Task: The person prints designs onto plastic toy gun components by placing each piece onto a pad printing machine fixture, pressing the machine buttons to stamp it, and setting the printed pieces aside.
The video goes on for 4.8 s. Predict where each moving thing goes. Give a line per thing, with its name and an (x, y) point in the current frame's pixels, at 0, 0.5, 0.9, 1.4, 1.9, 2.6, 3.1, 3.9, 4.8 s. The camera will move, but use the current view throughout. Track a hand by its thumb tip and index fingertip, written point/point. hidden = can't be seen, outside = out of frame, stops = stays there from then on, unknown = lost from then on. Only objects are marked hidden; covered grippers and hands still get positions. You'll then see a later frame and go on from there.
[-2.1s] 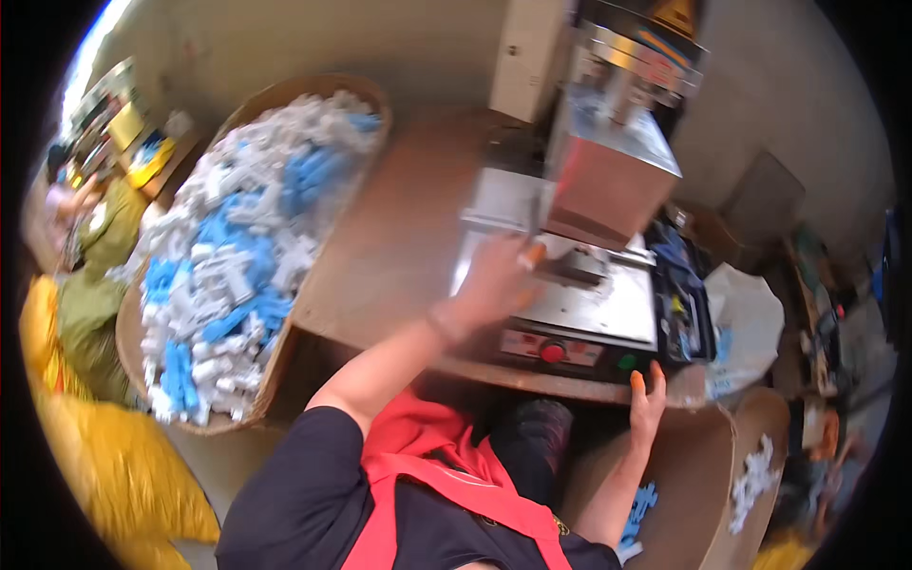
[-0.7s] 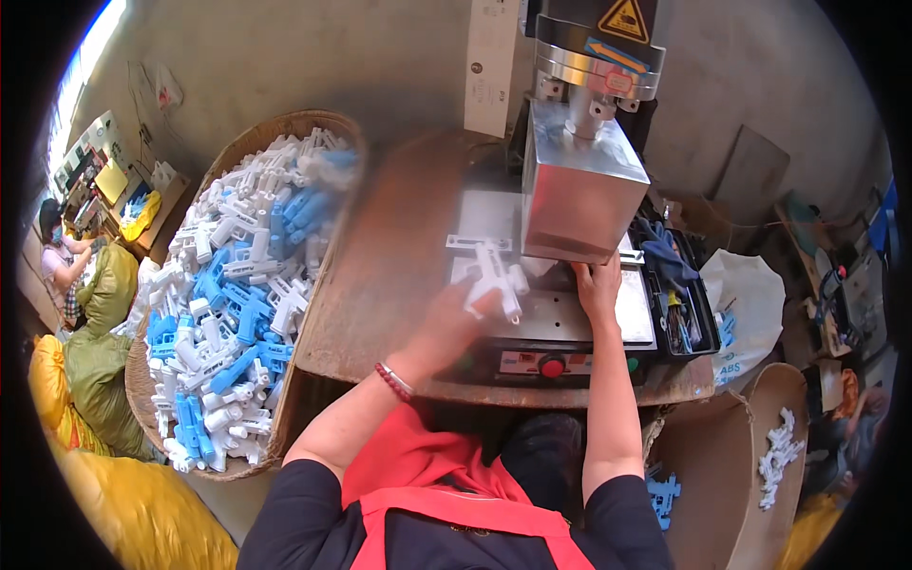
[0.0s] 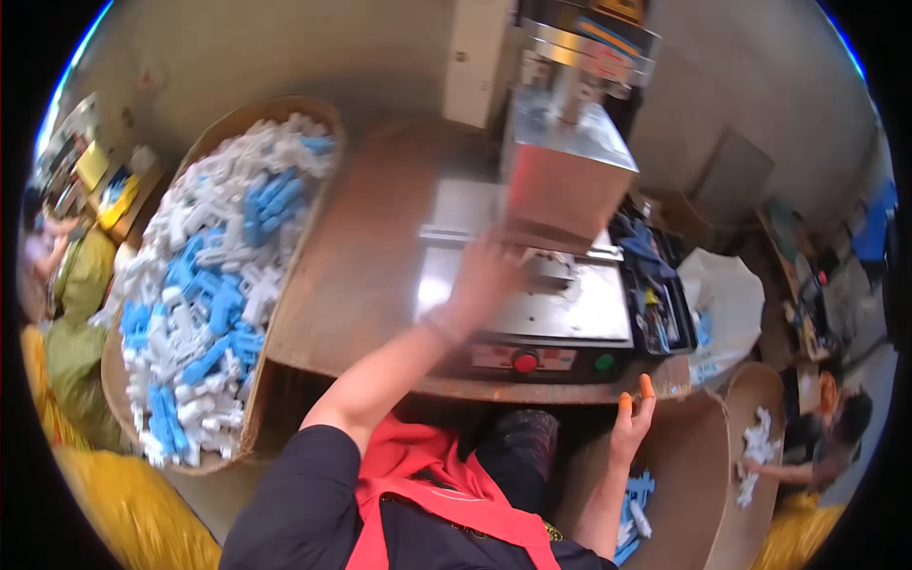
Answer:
white toy gun: (544, 258) (547, 259) (549, 260) (552, 262) (673, 510) hidden hidden hidden hidden
blue toy gun: hidden (222, 308) (249, 262) (471, 271) (498, 257) (547, 257) (521, 245) hidden (526, 259)
left hand: (520, 276)/(525, 249) (333, 297)/(331, 280) (261, 281)/(255, 258) (457, 310)/(458, 278) (500, 294)/(502, 267) (540, 279)/(540, 247) (370, 307)/(375, 284) (433, 329)/(435, 297) (445, 308)/(443, 279)
right hand: (627, 398)/(644, 379) (632, 361)/(652, 348) (626, 351)/(641, 332) (576, 255)/(581, 247) (668, 447)/(683, 428) (616, 364)/(630, 353) (628, 366)/(650, 354) (628, 360)/(653, 350) (566, 268)/(572, 251)

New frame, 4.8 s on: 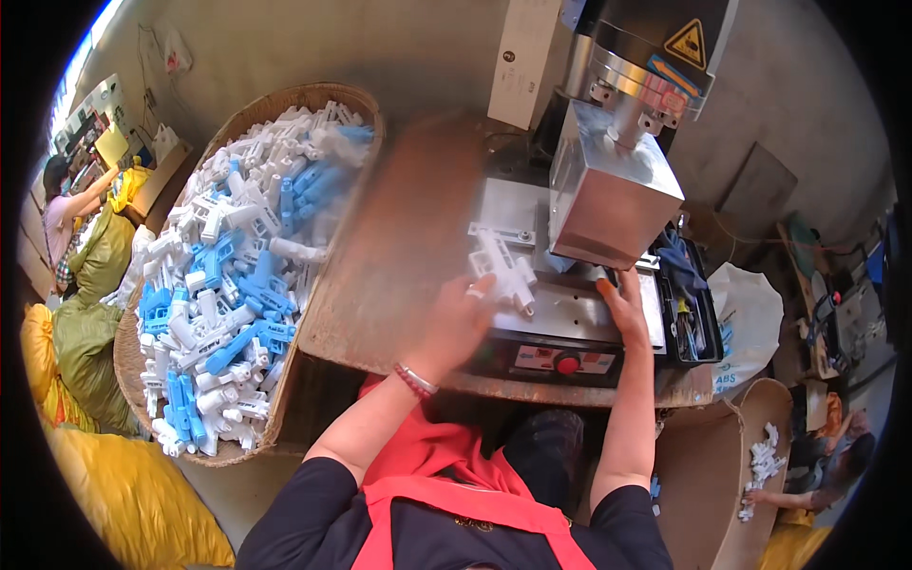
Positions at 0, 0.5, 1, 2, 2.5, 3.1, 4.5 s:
blue toy gun: (573, 264) (727, 370) hidden hidden hidden hidden hidden
white toy gun: (503, 271) (553, 246) (591, 261) (580, 263) (575, 264) (696, 507) hidden
white toy gun: hidden hidden hidden hidden (503, 278) (584, 265) hidden
left hand: (490, 308)/(490, 279) (547, 272)/(551, 253) (567, 265)/(570, 252) (299, 247)/(297, 233) (490, 312)/(486, 274) (571, 258)/(569, 252) (491, 272)/(477, 268)
right hand: (605, 274)/(610, 258) (737, 384)/(751, 371) (652, 366)/(661, 356) (662, 386)/(675, 369) (604, 272)/(609, 258) (700, 443)/(715, 421) (634, 317)/(632, 302)

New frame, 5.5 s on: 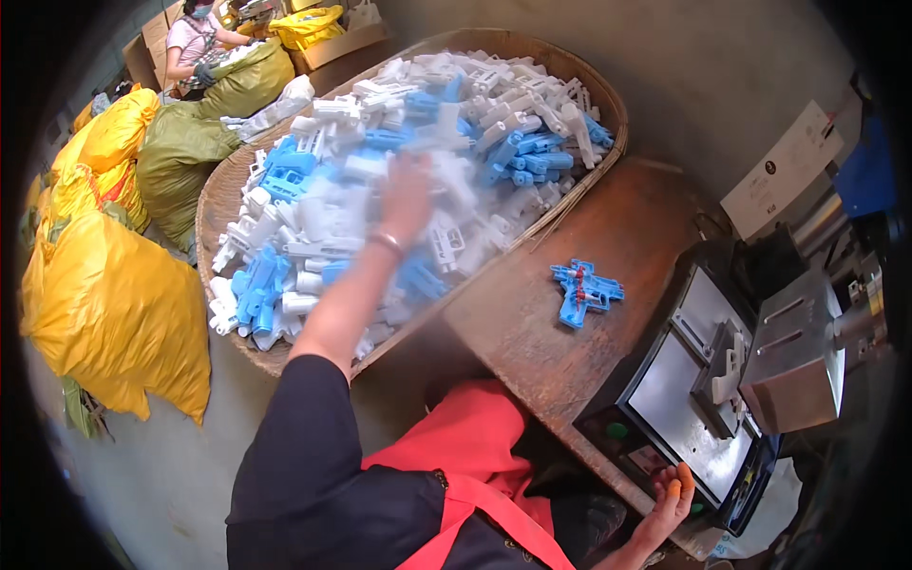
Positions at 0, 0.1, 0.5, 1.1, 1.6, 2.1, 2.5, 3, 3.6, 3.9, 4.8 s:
white toy gun: (728, 370) (728, 370) (728, 370) (728, 370) (713, 384) outside hidden hidden hidden hidden hidden
white toy gun: (445, 174) (450, 174) (570, 237) (681, 461) (698, 384) (733, 402) (730, 395) (728, 395) (726, 396) (725, 396) hidden
white toy gun: hidden hidden hidden hidden hidden hidden hidden hidden (659, 333) (705, 428) (737, 409)
left hand: (426, 190)/(430, 168) (424, 185)/(425, 167) (523, 244)/(539, 213) (651, 484)/(682, 456) (660, 404)/(680, 376) (725, 392)/(729, 380) (634, 429)/(667, 394) (536, 248)/(528, 221) (625, 337)/(655, 328) (670, 436)/(698, 415) (720, 391)/(721, 389)
right hand: (677, 481)/(683, 465) (680, 485)/(687, 470) (691, 509)/(699, 494) (684, 475)/(697, 459) (728, 401)/(738, 397) outside (685, 506)/(701, 505) (689, 507)/(704, 507) (726, 458)/(736, 444) (737, 402)/(741, 398) (685, 523)/(698, 519)

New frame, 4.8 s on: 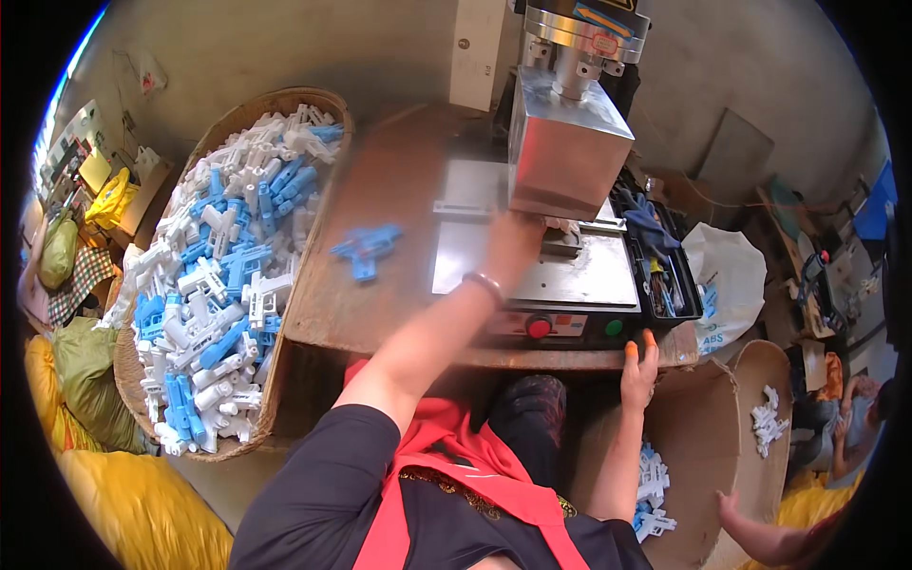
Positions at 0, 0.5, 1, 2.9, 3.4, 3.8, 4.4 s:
white toy gun: (556, 227) (535, 221) hidden hidden hidden hidden hidden
white toy gun: hidden hidden hidden (544, 225) (515, 221) (518, 225) (522, 229)
blue toy gun: hidden (244, 271) (244, 271) (244, 271) (244, 271) (249, 276) (455, 251)
left hand: (537, 227)/(539, 225) (473, 315)/(481, 273) (283, 290)/(287, 269) (520, 250)/(516, 233) (453, 315)/(463, 275) (274, 281)/(254, 267) (487, 296)/(502, 264)
right hand: (633, 347)/(645, 334) (624, 334)/(646, 322) (625, 331)/(646, 317) (621, 330)/(637, 316) (622, 327)/(648, 313) (629, 328)/(653, 311) (571, 232)/(570, 222)

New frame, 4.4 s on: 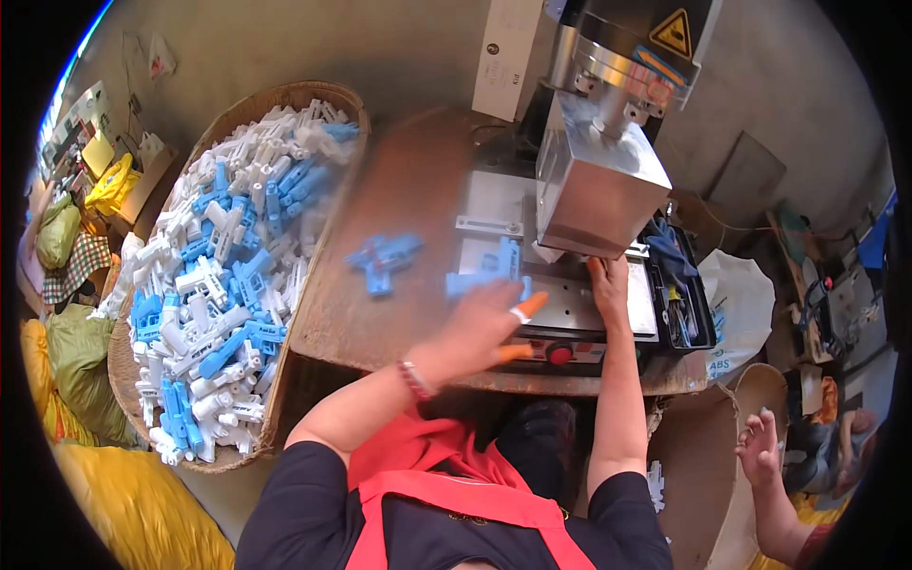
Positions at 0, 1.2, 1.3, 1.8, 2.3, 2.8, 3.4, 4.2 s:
blue toy gun: (489, 275) (561, 237) (561, 237) (582, 247) (604, 257) (628, 268) hidden hidden
blue toy gun: hidden (259, 333) (259, 333) (339, 322) (487, 296) (496, 271) (573, 252) hidden
left hand: (515, 321)/(534, 289) (487, 346)/(504, 297) (491, 344)/(506, 297) (289, 336)/(295, 318) (472, 270)/(497, 235) (484, 314)/(489, 279) (551, 266)/(549, 246) (435, 370)/(437, 349)
right hand: (599, 256)/(599, 245) (647, 356)/(660, 347) (648, 348)/(666, 338) (652, 349)/(670, 340) (618, 284)/(621, 265) (657, 278)/(664, 272) (663, 380)/(669, 366) (618, 377)/(618, 376)

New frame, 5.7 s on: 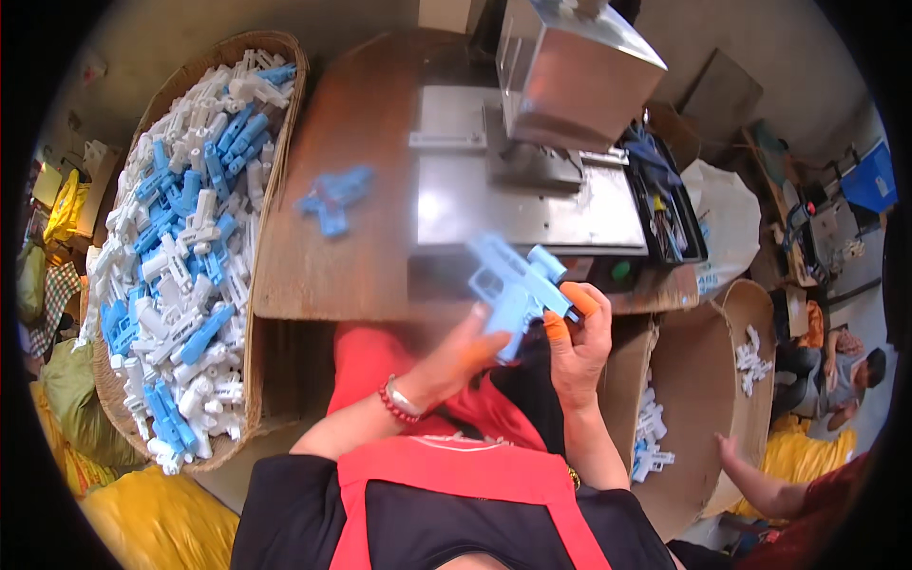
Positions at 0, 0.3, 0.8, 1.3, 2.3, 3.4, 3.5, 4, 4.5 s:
blue toy gun: (519, 289) (518, 326) (534, 359) (334, 269) (436, 311) (563, 362) (569, 353) (565, 337) hidden
left hand: (504, 325)/(513, 304) (509, 361)/(513, 348) (540, 406)/(533, 381) (328, 305)/(311, 282) (423, 350)/(429, 330) (543, 398)/(544, 379) (553, 395)/(555, 376) (560, 378)/(558, 366) (254, 275)/(255, 270)
right hand: (556, 311)/(575, 286) (569, 371)/(587, 343) (584, 386)/(585, 388) (522, 362)/(520, 345) (493, 346)/(501, 332) (597, 403)/(580, 394) (614, 409)/(591, 392) (613, 370)/(593, 356) (707, 393)/(725, 387)

